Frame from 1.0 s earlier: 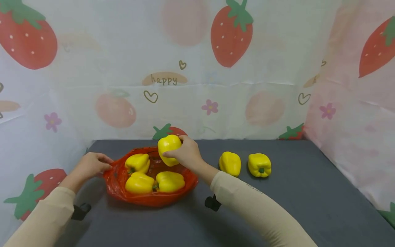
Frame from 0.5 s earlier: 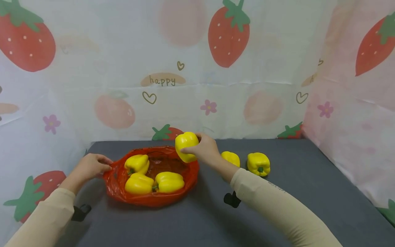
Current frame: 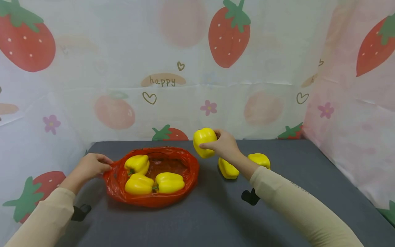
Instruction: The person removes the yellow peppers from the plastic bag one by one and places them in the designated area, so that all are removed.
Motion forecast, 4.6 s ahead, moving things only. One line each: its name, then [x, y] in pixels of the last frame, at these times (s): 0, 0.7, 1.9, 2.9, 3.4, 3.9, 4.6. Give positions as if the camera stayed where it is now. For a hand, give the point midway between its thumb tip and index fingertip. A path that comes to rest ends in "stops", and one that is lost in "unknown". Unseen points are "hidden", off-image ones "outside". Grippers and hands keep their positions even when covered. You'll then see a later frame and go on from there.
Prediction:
yellow bell pepper: [205, 143] [231, 139] [267, 144] [286, 152] [290, 159] [290, 161] [289, 163]
right hand: [204, 137] [228, 134] [260, 137] [280, 145] [286, 151] [285, 154] [284, 156]

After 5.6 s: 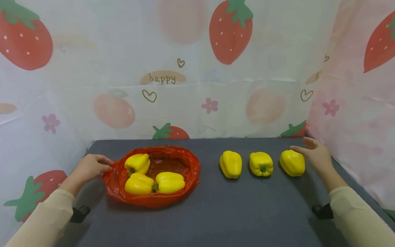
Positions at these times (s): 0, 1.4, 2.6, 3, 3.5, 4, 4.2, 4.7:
yellow bell pepper: [170, 182] [170, 182] [170, 182] [170, 182] [170, 183] [169, 180] [172, 177] [182, 174]
right hand: [288, 140] [210, 147] [172, 172] [169, 175] [167, 176] [167, 172] [170, 169] [181, 165]

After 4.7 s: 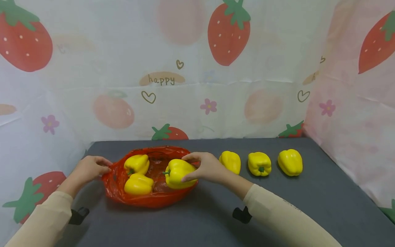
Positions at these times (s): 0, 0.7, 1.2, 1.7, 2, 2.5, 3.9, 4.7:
yellow bell pepper: [181, 174] [208, 181] [221, 186] [232, 194] [233, 198] [234, 200] [235, 198] [237, 200]
right hand: [180, 165] [205, 172] [218, 177] [228, 184] [232, 186] [234, 187] [240, 187] [242, 184]

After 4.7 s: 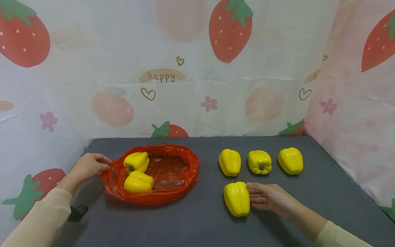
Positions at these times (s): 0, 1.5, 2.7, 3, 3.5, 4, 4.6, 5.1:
yellow bell pepper: [139, 183] [139, 183] [139, 183] [139, 183] [138, 182] [138, 183] [141, 182] [146, 176]
right hand: [242, 182] [189, 163] [143, 170] [141, 172] [140, 175] [139, 176] [142, 176] [147, 167]

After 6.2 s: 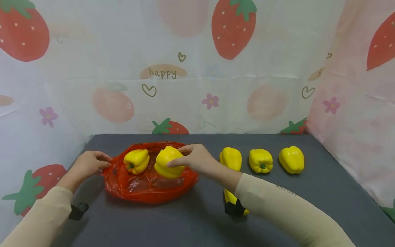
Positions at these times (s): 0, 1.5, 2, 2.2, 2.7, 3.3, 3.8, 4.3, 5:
yellow bell pepper: [170, 163] [222, 163] [236, 165] [241, 166] [253, 170] [265, 176] [269, 183] [272, 189] [272, 190]
right hand: [171, 155] [223, 154] [237, 156] [241, 157] [252, 162] [265, 167] [267, 174] [270, 180] [273, 182]

